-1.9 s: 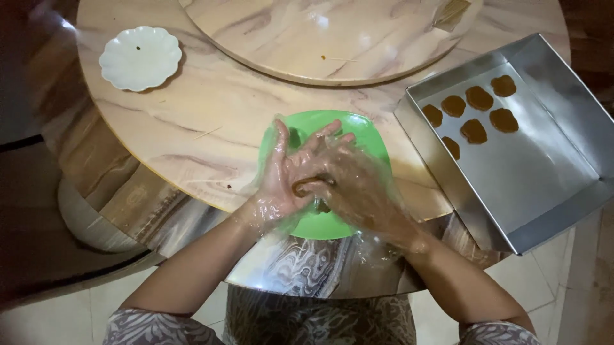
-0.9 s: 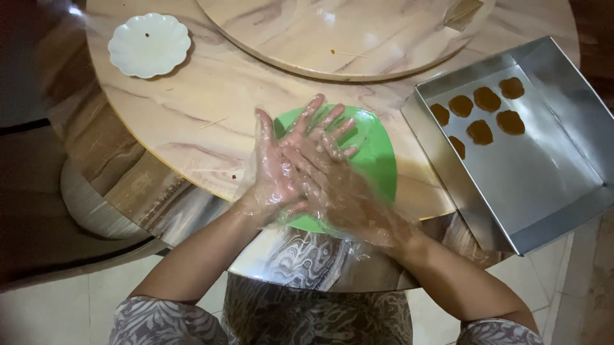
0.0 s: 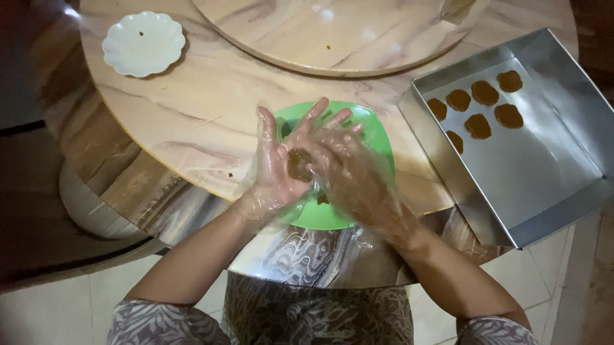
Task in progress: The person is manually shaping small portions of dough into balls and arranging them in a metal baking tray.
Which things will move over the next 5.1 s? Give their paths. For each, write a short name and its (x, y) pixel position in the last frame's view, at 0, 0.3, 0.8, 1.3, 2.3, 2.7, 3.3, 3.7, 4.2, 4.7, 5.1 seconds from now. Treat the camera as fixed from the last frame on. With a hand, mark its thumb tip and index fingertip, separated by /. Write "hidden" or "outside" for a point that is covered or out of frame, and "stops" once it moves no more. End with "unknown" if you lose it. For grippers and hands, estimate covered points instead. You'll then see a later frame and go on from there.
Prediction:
brown dough piece: (299, 165) (305, 167) (311, 172) (301, 153) (296, 163) (303, 166) hidden hidden hidden (293, 157) (297, 171)
left hand: (251, 113)/(324, 93) (261, 116)/(322, 109) (272, 119)/(327, 111) (267, 118)/(331, 111) (254, 111)/(330, 100) (272, 125)/(331, 118) (266, 121)/(330, 112) (251, 118)/(318, 97) (240, 105)/(312, 93) (243, 106)/(315, 94) (258, 106)/(331, 100)
right hand: (306, 180)/(295, 158) (308, 172)/(318, 153) (302, 184)/(313, 171) (301, 168)/(301, 159) (305, 170)/(294, 147) (299, 171)/(304, 154) (323, 153)/(322, 145) (276, 199)/(280, 164) (284, 220)/(278, 153) (296, 205)/(293, 168) (305, 183)/(287, 157)

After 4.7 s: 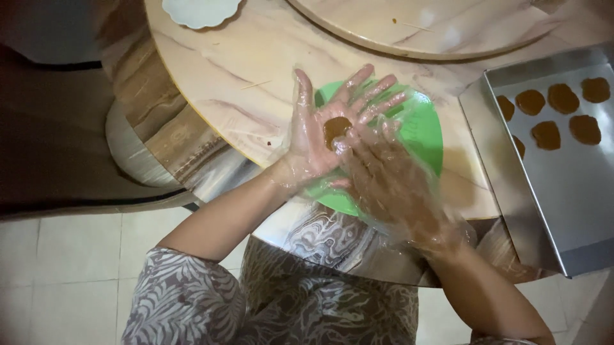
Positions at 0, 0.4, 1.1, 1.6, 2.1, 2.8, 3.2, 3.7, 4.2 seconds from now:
brown dough piece: (337, 132) (339, 148) (357, 148) (386, 139) (373, 140) (351, 141) (355, 148) (344, 137) (333, 126)
left hand: (296, 69)/(373, 68) (312, 72)/(391, 76) (328, 93)/(391, 97) (332, 89)/(395, 94) (302, 72)/(374, 67) (323, 75)/(396, 80) (332, 83)/(394, 90) (332, 81)/(395, 92) (301, 70)/(377, 67)
right hand: (332, 182)/(338, 144) (345, 162)/(331, 131) (343, 160)/(359, 133) (352, 169)/(357, 140) (314, 194)/(318, 130) (352, 146)/(357, 110) (352, 147)/(365, 148) (371, 175)/(360, 150) (320, 186)/(329, 137)

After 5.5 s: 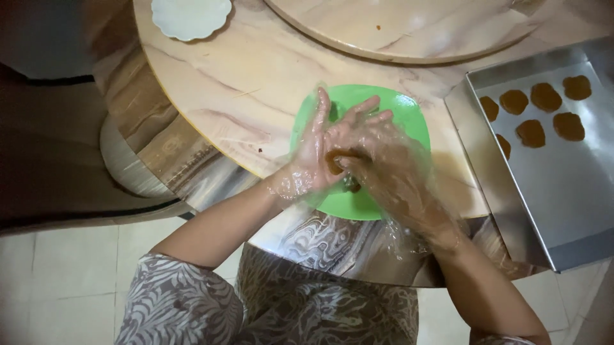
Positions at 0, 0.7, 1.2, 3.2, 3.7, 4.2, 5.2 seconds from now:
brown dough piece: (341, 160) (385, 114) hidden hidden hidden (609, 113) (609, 113)
brown dough piece: (353, 185) (353, 185) (353, 185) (353, 185) (353, 185) (353, 185) (385, 106)
left hand: (310, 93)/(375, 99) (248, 62)/(309, 43) (258, 58)/(312, 43) (246, 58)/(299, 42) (241, 57)/(297, 38) (250, 61)/(306, 39) (282, 60)/(338, 51)
right hand: (328, 163)/(340, 153) (404, 118)/(406, 114) unknown

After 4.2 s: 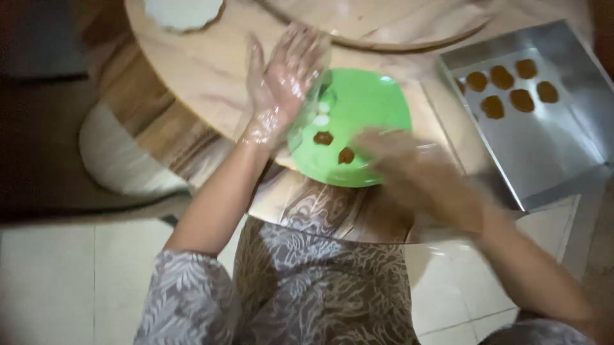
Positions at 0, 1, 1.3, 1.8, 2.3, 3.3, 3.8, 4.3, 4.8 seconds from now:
brown dough piece: (346, 155) (370, 81) (359, 89) (341, 103) (351, 99) (332, 116) (328, 122) (324, 128) (323, 129)
left hand: (251, 40)/(298, 25) (278, 41)/(326, 35) (296, 55)/(344, 50) (300, 62)/(356, 51) (301, 58)/(349, 59) (300, 60)/(346, 62) (297, 65)/(352, 67) (296, 73)/(350, 75) (298, 66)/(359, 62)
right hand: (377, 155)/(357, 142) (352, 75)/(347, 72) (347, 77)/(343, 75) (353, 85)/(339, 78) (345, 94)/(333, 89) (334, 107)/(331, 93) (330, 109)/(327, 95) (324, 132)/(326, 116) (336, 104)/(334, 103)

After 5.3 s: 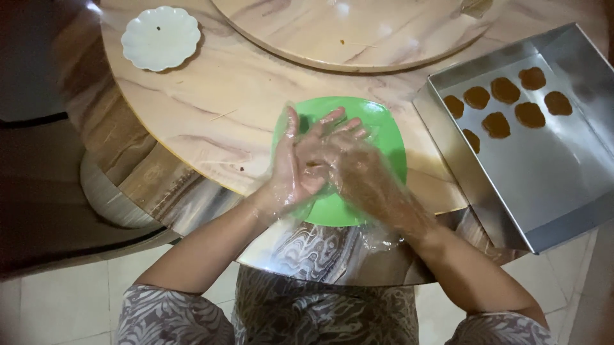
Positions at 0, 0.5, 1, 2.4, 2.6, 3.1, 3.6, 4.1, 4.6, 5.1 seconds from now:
brown dough piece: (313, 165) (312, 167) (312, 169) hidden hidden (315, 165) (318, 164) (321, 163) (322, 159) (297, 155)
left hand: (282, 113)/(344, 107) (284, 107)/(349, 108) (275, 109)/(333, 113) (288, 118)/(342, 114) (279, 108)/(339, 109) (274, 125)/(335, 107) (275, 113)/(341, 103) (273, 117)/(325, 100) (276, 118)/(332, 105) (274, 118)/(332, 102)
right hand: (323, 161)/(321, 154) (318, 159)/(301, 147) (311, 184)/(307, 163) (311, 158)/(311, 155) (323, 156)/(325, 150) (305, 167)/(306, 161) (305, 172)/(308, 159) (306, 178)/(309, 151) (311, 169)/(312, 159) (327, 158)/(300, 150)

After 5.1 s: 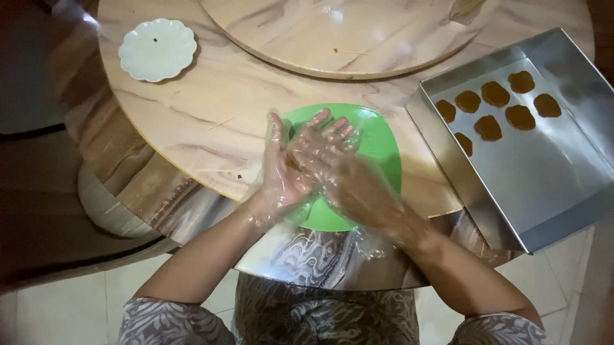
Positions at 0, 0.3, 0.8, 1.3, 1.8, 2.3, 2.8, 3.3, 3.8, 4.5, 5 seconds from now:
brown dough piece: (293, 162) (314, 173) (317, 164) (303, 174) (326, 168) (319, 172) (310, 177) (312, 171) (314, 166) (298, 159) (313, 180)
left hand: (269, 126)/(326, 110) (274, 124)/(334, 115) (286, 127)/(337, 128) (274, 111)/(329, 104) (281, 127)/(335, 121) (274, 125)/(338, 112) (283, 113)/(348, 118) (286, 121)/(345, 122) (268, 121)/(338, 114) (271, 124)/(332, 108) (269, 130)/(331, 117)
right hand: (322, 164)/(295, 157) (304, 169)/(302, 161) (326, 161)/(327, 160) (307, 169)/(291, 158) (310, 174)/(315, 169) (311, 169)/(304, 169) (298, 177)/(297, 166) (327, 153)/(320, 153) (306, 181)/(312, 147) (310, 169)/(305, 162) (301, 187)/(304, 169)

